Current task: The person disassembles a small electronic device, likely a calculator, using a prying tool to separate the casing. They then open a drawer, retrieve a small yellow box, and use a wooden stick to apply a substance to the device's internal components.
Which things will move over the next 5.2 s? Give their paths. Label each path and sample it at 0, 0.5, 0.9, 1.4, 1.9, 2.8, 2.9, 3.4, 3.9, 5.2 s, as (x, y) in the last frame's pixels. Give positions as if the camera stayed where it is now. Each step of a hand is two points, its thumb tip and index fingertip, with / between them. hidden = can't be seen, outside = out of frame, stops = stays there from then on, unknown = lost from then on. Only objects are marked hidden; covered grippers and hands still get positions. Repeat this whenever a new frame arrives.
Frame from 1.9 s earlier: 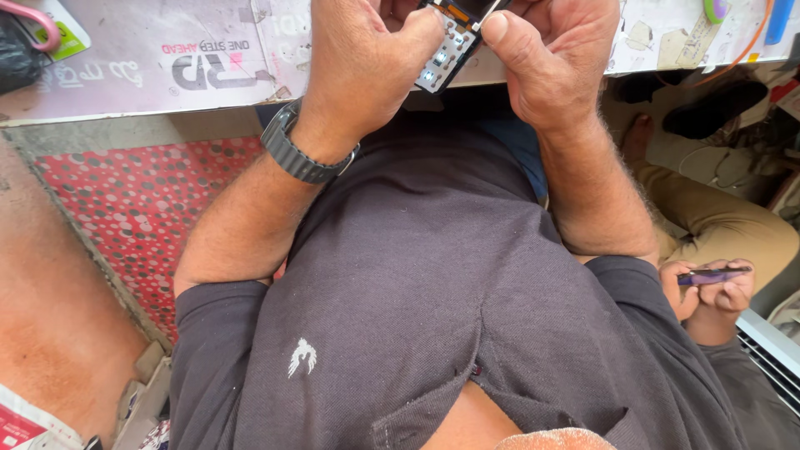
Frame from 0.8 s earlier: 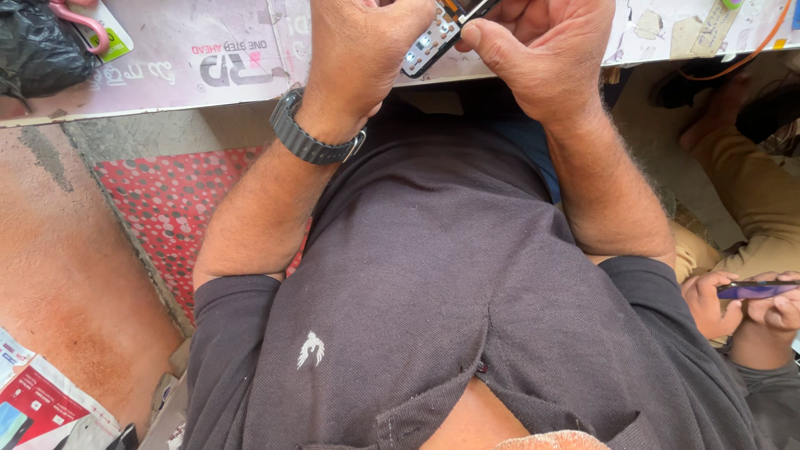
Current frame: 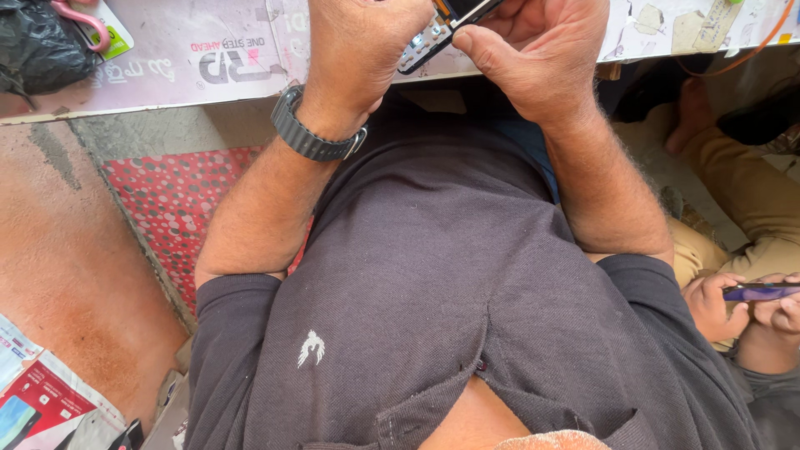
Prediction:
opened black keypad phone: (442, 21) (454, 39) (450, 43) (451, 43) (398, 27) (327, 41) (315, 36) (274, 2) outside outside
left hand: outside/(420, 17) (439, 18)/(434, 27) (435, 21)/(430, 29) (440, 21)/(432, 38) outside/(379, 11) (313, 6)/(317, 37) (301, 0)/(305, 32) outside outside outside
right hand: (462, 33)/outside (479, 52)/outside (473, 56)/(495, 7) (475, 58)/(493, 12) (418, 32)/(416, 22) (325, 23)/(324, 31) (311, 14)/(310, 29) outside/(278, 6) outside outside

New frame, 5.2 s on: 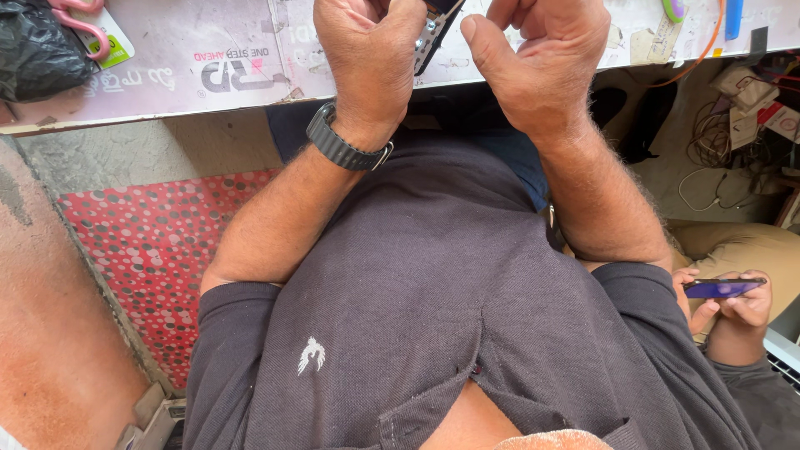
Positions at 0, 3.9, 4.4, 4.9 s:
opened black keypad phone: (435, 20) (448, 30) stops
left hand: outside/(403, 28) (428, 9)/(425, 25) (430, 9)/(427, 25) (428, 11)/(422, 13)

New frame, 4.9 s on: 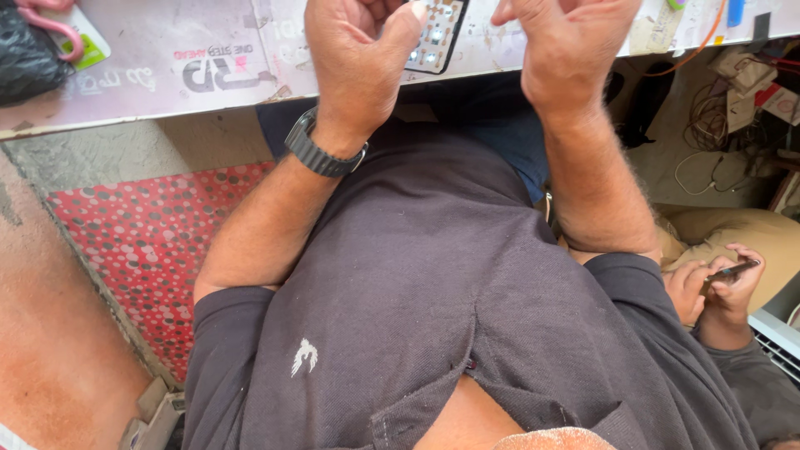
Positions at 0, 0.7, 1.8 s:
left hand: (415, 7)/(409, 9) (415, 19)/outside (424, 19)/(405, 2)
right hand: outside (516, 29)/(529, 26) (460, 43)/(457, 30)

